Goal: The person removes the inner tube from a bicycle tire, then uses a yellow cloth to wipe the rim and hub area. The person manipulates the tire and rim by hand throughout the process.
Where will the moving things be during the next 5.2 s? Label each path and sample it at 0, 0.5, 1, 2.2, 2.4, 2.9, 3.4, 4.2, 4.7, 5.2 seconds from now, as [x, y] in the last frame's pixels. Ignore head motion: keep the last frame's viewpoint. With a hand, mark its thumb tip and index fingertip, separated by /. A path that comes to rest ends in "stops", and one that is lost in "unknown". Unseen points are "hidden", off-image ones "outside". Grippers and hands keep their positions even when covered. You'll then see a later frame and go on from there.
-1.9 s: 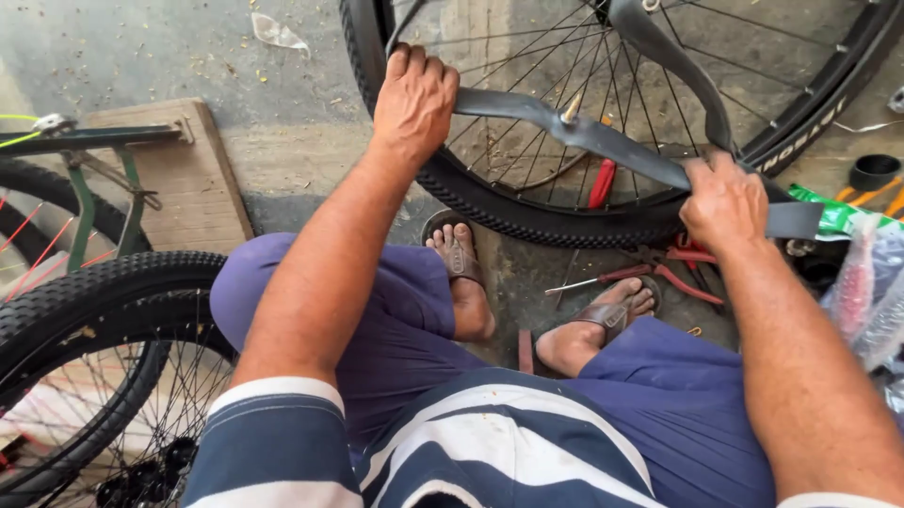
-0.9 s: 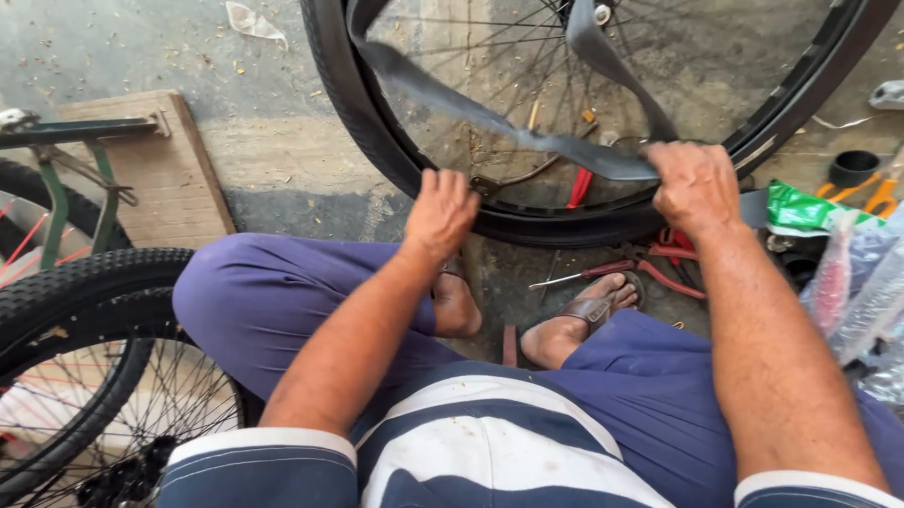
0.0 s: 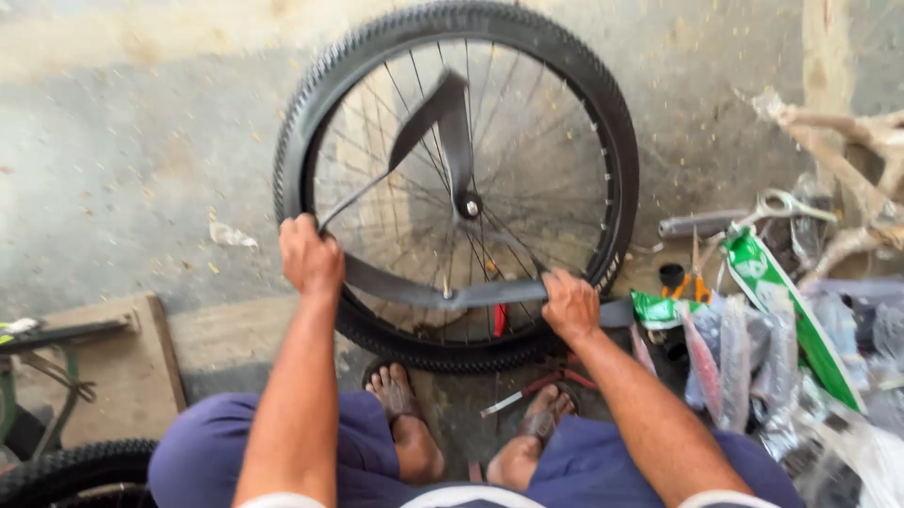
gray rubber inner tube: [473, 294] [475, 336] [485, 262] [475, 302] [472, 307] [458, 316] [470, 314] [493, 181] [507, 187] [506, 181]
left hand: [320, 230]/[312, 222] [351, 271]/[356, 254] [326, 213]/[299, 179] [349, 225]/[321, 211] [366, 300]/[346, 286] [367, 339]/[368, 331] [386, 347]/[381, 338] [396, 299]/[360, 247] [371, 301]/[366, 295] [380, 280]/[358, 275]
right hand: [553, 294]/[544, 273] [540, 319]/[541, 315] [579, 273]/[570, 253] [535, 322]/[531, 268] [488, 332]/[474, 284] [485, 332]/[457, 288] [492, 318]/[462, 283] [523, 285]/[492, 261] [523, 288]/[493, 262] [536, 283]/[517, 246]

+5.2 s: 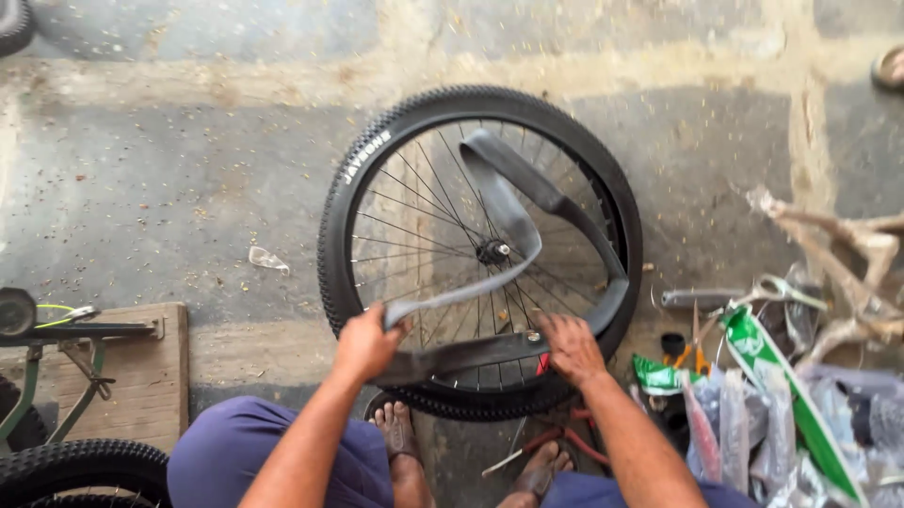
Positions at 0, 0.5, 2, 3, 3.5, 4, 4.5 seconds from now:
black spoked bicycle wheel with knobby tire: [493, 253] [494, 254] [497, 256] [489, 254] [481, 258] [486, 284] [498, 291]
gray rubber inner tube: [531, 247] [529, 250] [505, 285] [505, 285] [498, 289] [492, 315] [507, 319]
left hand: [409, 324]/[389, 318] [394, 285]/[386, 283] unknown
right hand: [551, 345]/[535, 308] [571, 365]/[563, 336] [549, 392]/[534, 385] [538, 394]/[517, 386] [531, 401]/[528, 393] [526, 469]/[523, 437] [516, 463]/[509, 441]

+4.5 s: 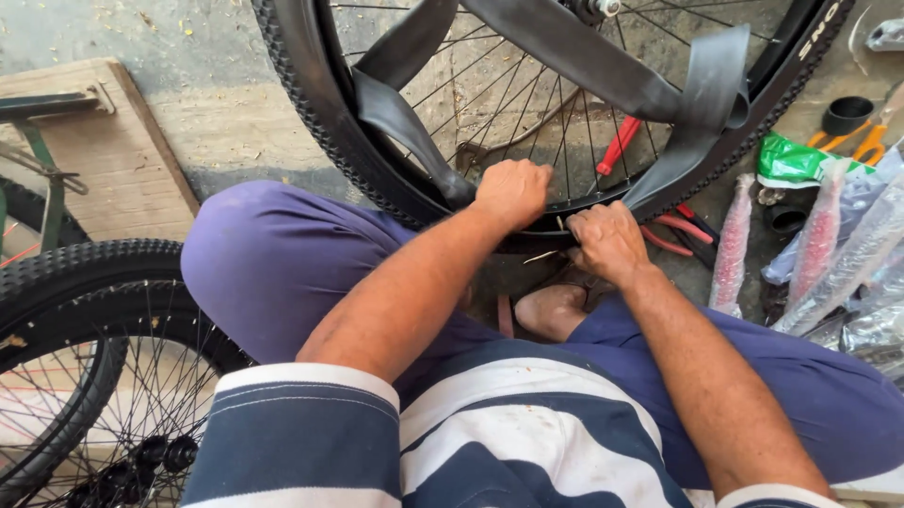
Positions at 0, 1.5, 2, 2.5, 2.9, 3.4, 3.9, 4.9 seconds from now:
black spoked bicycle wheel with knobby tire: [586, 11] [582, 16] [584, 13] [578, 10] [567, 32] [562, 34] outside outside
gray rubber inner tube: [593, 63] [603, 56] [604, 56] [610, 49] [628, 52] [608, 73] [588, 43] [563, 27]
left hand: [544, 200]/[537, 199] [543, 211]/[546, 208] [542, 210]/[546, 206] [537, 205]/[540, 196] [554, 201]/[535, 194] [497, 224]/[499, 194] [489, 216]/[496, 192] [489, 218]/[489, 191]
right hand: [574, 253]/[570, 230] [586, 239]/[578, 229] [584, 235]/[580, 227] [583, 225]/[582, 222] [581, 221]/[588, 183] [545, 248]/[549, 250] [549, 241]/[555, 242] [515, 179]/[518, 171]

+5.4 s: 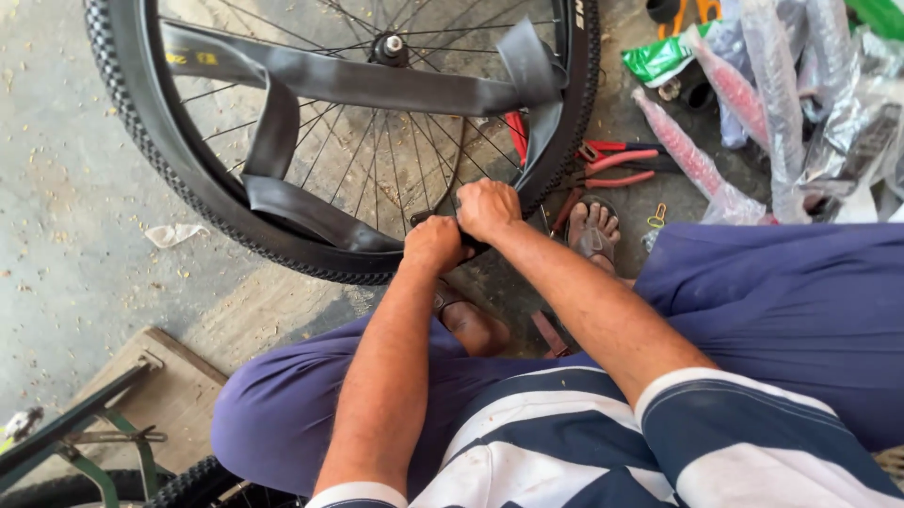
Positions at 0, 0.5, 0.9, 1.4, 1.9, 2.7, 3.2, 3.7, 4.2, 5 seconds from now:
black spoked bicycle wheel with knobby tire: [390, 51] [395, 50] [399, 53] [404, 56] [402, 62] [401, 63] [405, 81] [399, 55] stops
gray rubber inner tube: [395, 89] [424, 88] [428, 84] [434, 85] [429, 83] [433, 83] [449, 88] [441, 82] [441, 78] [443, 75]
left hand: [473, 253]/[453, 236] [475, 252]/[459, 234] [477, 251]/[462, 227] [477, 250]/[463, 225] [477, 249]/[464, 226] [478, 249]/[463, 227] [478, 251]/[461, 228] [481, 249]/[462, 227] [478, 245]/[469, 222] [477, 242]/[469, 218]
right hand: [466, 207]/[468, 204] [472, 207]/[470, 191] [468, 208]/[469, 191] [469, 190]/[476, 182] [475, 181]/[482, 176] [476, 182]/[481, 182] [572, 183]/[571, 174] [563, 211]/[562, 199] [477, 201]/[472, 188] [470, 201]/[476, 188]

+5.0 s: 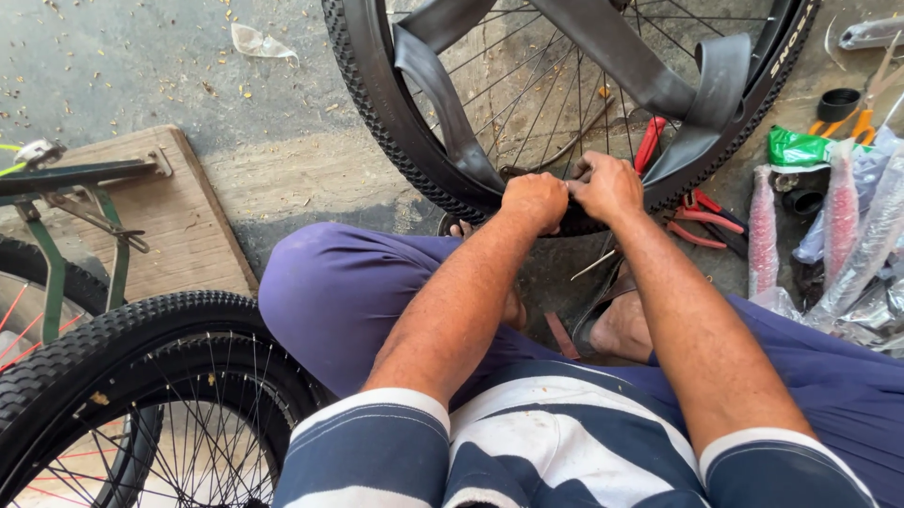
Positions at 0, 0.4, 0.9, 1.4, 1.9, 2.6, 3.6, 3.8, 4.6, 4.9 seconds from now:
black spoked bicycle wheel with knobby tire: [600, 11] [600, 15] [596, 17] [595, 23] outside [614, 7] outside [613, 2] [599, 0] [588, 4]
gray rubber inner tube: [621, 54] [621, 53] [624, 59] [624, 59] [620, 50] [628, 61] [603, 64] [591, 58] [570, 52] [651, 10]
left hand: [549, 225]/[552, 199] [550, 226]/[552, 200] [550, 227]/[554, 197] [550, 222]/[552, 200] [552, 226]/[551, 199] [551, 228]/[549, 203] [514, 180]/[506, 182] [543, 209]/[545, 194] [520, 196]/[511, 199] [485, 178]/[475, 176]
right hand: [565, 184]/[577, 176] [581, 173]/[584, 165] [576, 175]/[583, 172] [571, 193]/[568, 175] [561, 185]/[564, 175] [562, 187]/[564, 184] [611, 201]/[608, 177] [629, 210]/[606, 195] [576, 114]/[605, 101] [734, 28]/[760, 21]

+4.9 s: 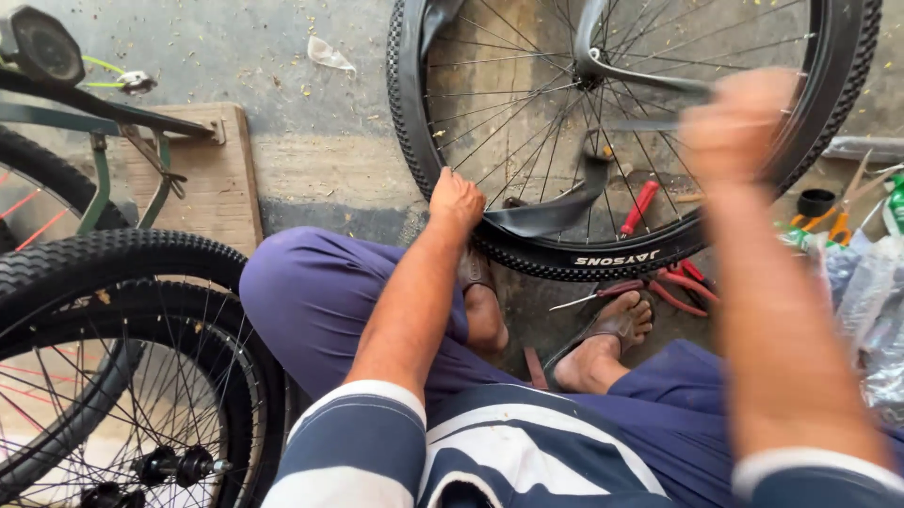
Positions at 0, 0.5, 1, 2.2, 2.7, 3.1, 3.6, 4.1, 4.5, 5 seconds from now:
black spoked bicycle wheel with knobby tire: [588, 71] [592, 66] [598, 64] [603, 84] [610, 79] [598, 119] [606, 70] [589, 74] [592, 71] [604, 74]
gray rubber inner tube: [636, 80] [688, 79] [675, 79] [722, 171] [736, 169] [705, 201] [783, 103] [476, 84] [474, 134] [480, 149]
left hand: [479, 199]/[472, 198] [525, 251]/[523, 207] [545, 248]/[548, 239] [526, 250]/[519, 254] [530, 251]/[531, 246] [532, 253]/[529, 252] [517, 258]/[527, 238] [477, 86]/[446, 72] [455, 79]/[436, 64] [427, 64]/[432, 41]
right hand: [702, 105]/[724, 103] [599, 208]/[579, 195] [601, 248]/[580, 243] [823, 39]/[862, 10] [609, 258]/[589, 249] [590, 299]/[576, 274] [642, 277]/[643, 256] [569, 259]/[581, 229] [570, 229]/[570, 214] [591, 240]/[587, 223]

